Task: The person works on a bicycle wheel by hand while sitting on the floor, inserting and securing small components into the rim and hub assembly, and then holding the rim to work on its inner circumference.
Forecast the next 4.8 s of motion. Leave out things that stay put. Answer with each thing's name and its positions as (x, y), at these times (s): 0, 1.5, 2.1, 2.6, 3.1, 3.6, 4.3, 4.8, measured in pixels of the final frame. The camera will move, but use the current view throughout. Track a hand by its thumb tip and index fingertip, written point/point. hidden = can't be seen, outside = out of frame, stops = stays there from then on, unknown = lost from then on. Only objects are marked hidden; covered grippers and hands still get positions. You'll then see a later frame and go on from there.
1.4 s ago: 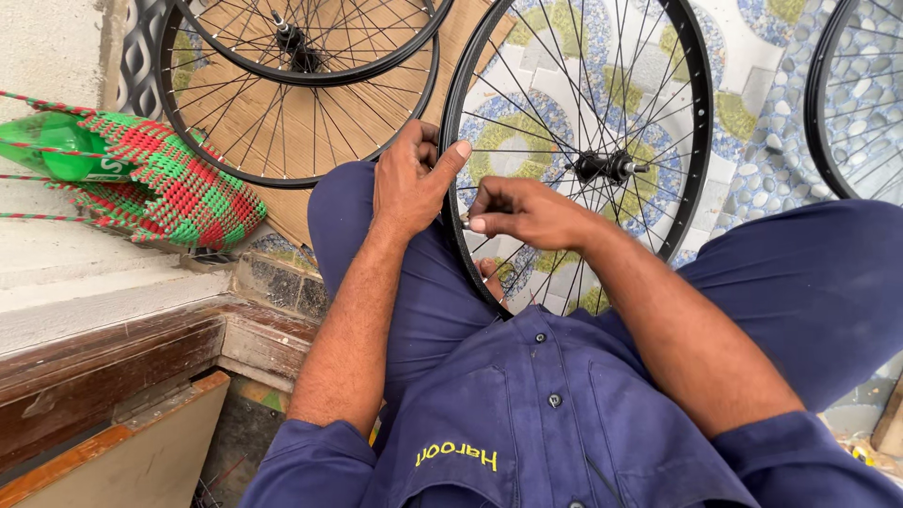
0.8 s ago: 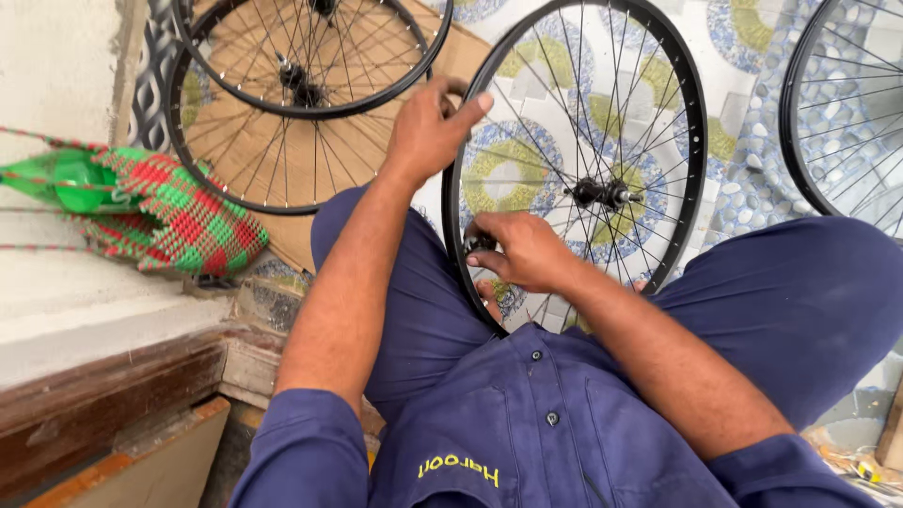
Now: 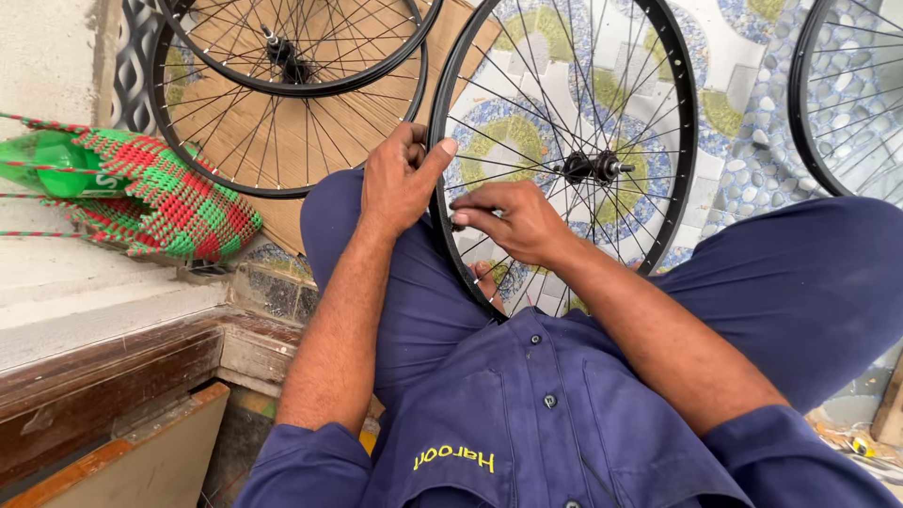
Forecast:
small round metal spoke wrench: (460, 222) (462, 221) (461, 225) (464, 229) (464, 231) (481, 254) (466, 224) (470, 228)
left hand: (450, 148)/(432, 149) (452, 148)/(429, 147) (450, 151)/(426, 149) (455, 152)/(431, 151) (450, 146)/(433, 148) (466, 130)/(434, 112) (442, 132)/(426, 137) (442, 137)/(426, 141)
right hand: (461, 220)/(458, 210) (468, 239)/(470, 223) (461, 247)/(462, 210) (467, 232)/(469, 217) (460, 247)/(451, 223) (478, 262)/(482, 254) (474, 237)/(474, 219) (474, 223)/(468, 220)

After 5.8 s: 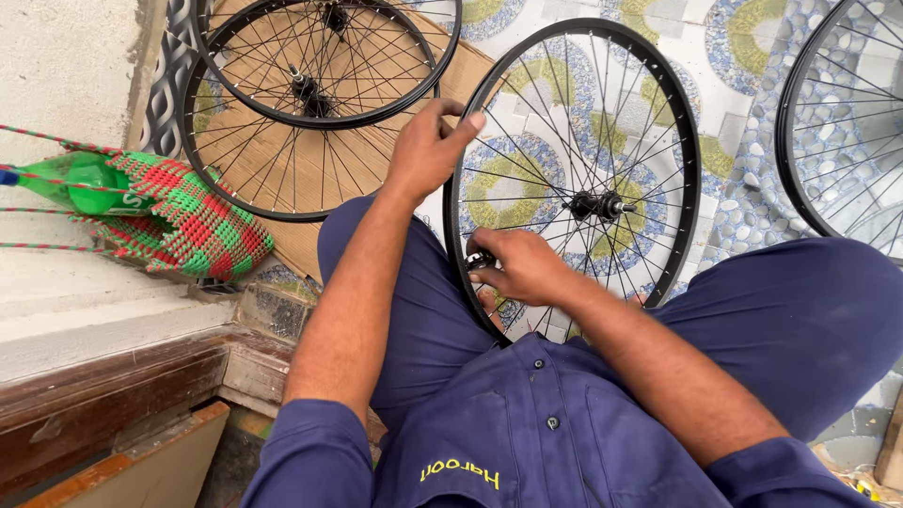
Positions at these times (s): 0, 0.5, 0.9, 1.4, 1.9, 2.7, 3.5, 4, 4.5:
small round metal spoke wrench: (480, 260) (490, 235) (480, 242) (477, 247) (472, 249) (473, 249) (486, 256) (470, 242) (473, 250)
left hand: (479, 122)/(458, 115) (466, 175)/(444, 164) (459, 165)/(442, 161) (461, 170)/(443, 168) (458, 171)/(442, 170) (460, 172)/(441, 169) (478, 148)/(454, 136) (453, 159)/(440, 163) (458, 168)/(442, 176)
right hand: (473, 277)/(474, 253) (490, 253)/(495, 236) (476, 255)/(485, 226) (476, 271)/(471, 230) (479, 263)/(478, 247) (477, 262)/(490, 243) (479, 266)/(485, 255) (470, 236)/(471, 232) (474, 252)/(473, 248)

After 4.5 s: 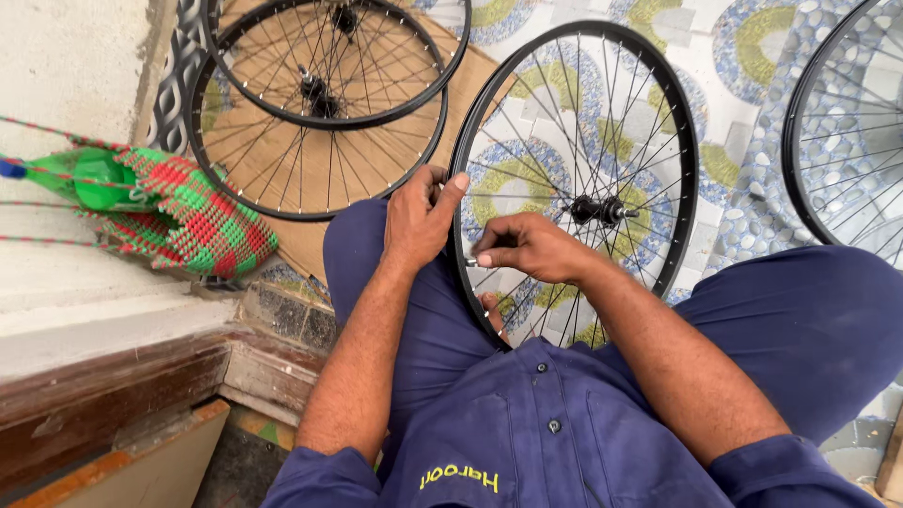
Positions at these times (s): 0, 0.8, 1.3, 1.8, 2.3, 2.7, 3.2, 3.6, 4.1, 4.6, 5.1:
small round metal spoke wrench: (477, 260) (473, 258) (481, 258) (476, 263) (481, 255) (495, 268) (470, 249) (472, 256) stops
left hand: (465, 177)/(447, 184) (465, 176)/(449, 182) (468, 178)/(447, 183) (466, 180)/(447, 186) (469, 162)/(450, 167) (475, 136)/(450, 127) (453, 158)/(437, 159) (460, 166)/(439, 167) stops
right hand: (478, 261)/(478, 258) (477, 272)/(482, 257) (475, 269)/(483, 249) (476, 272)/(474, 247) (475, 266)/(476, 243) (500, 274)/(494, 258) (477, 254)/(474, 247) (483, 275)/(479, 258) (475, 271)/(471, 245) (477, 272)/(481, 255) (473, 277)/(465, 235)

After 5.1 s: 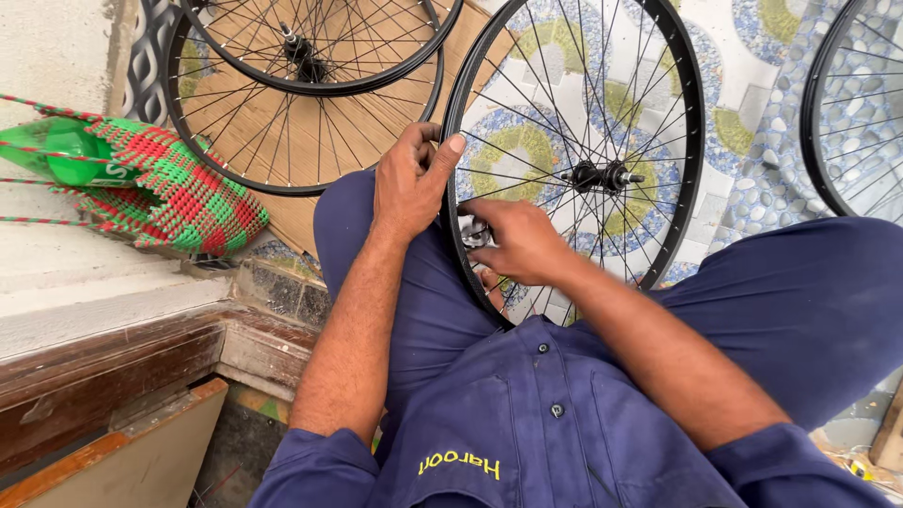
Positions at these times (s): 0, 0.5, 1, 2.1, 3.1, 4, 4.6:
right hand: (474, 257)/(466, 213) (473, 239)/(474, 231) (477, 235)/(477, 223) (476, 242)/(464, 211) (470, 238)/(471, 230) (470, 251)/(469, 235) (474, 264)/(466, 220)

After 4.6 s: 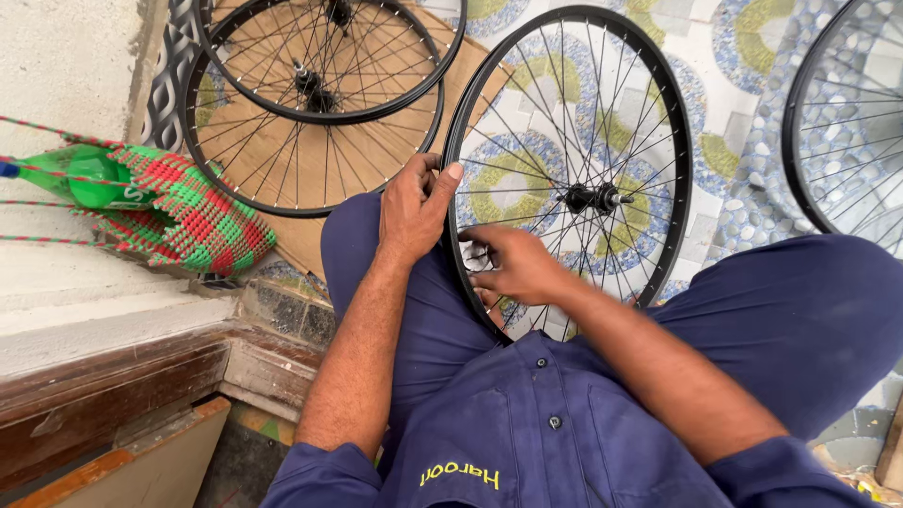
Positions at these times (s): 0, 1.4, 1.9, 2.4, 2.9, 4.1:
black spoked bicycle wheel: (567, 183) (565, 185) (567, 184) (571, 199) (557, 227) (572, 184)
small round metal spoke wrench: (477, 254) (477, 260) (471, 259) (469, 260) (461, 293) (479, 251)
left hand: (459, 167)/(439, 165) (461, 168)/(443, 167) (458, 168)/(439, 164) (456, 171)/(438, 168) (461, 144)/(443, 147) (461, 164)/(442, 162)
right hand: (474, 282)/(466, 240) (473, 278)/(485, 244) (476, 266)/(475, 251) (466, 277)/(466, 259) (464, 313)/(456, 289) (484, 268)/(483, 233)

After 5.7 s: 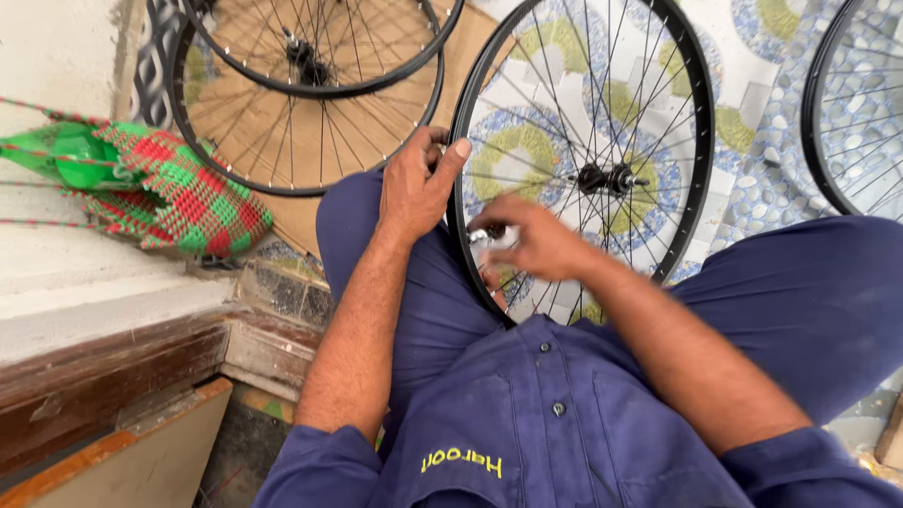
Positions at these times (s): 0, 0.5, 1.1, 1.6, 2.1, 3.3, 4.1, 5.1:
left hand: (464, 147)/(446, 144) (466, 143)/(447, 140) (465, 149)/(444, 143) (465, 150)/(445, 147) (471, 155)/(452, 151) (452, 155)/(436, 161) (450, 150)/(437, 155) (450, 148)/(437, 151)
right hand: (485, 260)/(475, 228) (482, 254)/(493, 219) (485, 250)/(482, 231) (481, 255)/(484, 243) (482, 254)/(470, 227) (470, 251)/(480, 219) (469, 246)/(465, 214) (468, 244)/(485, 219)

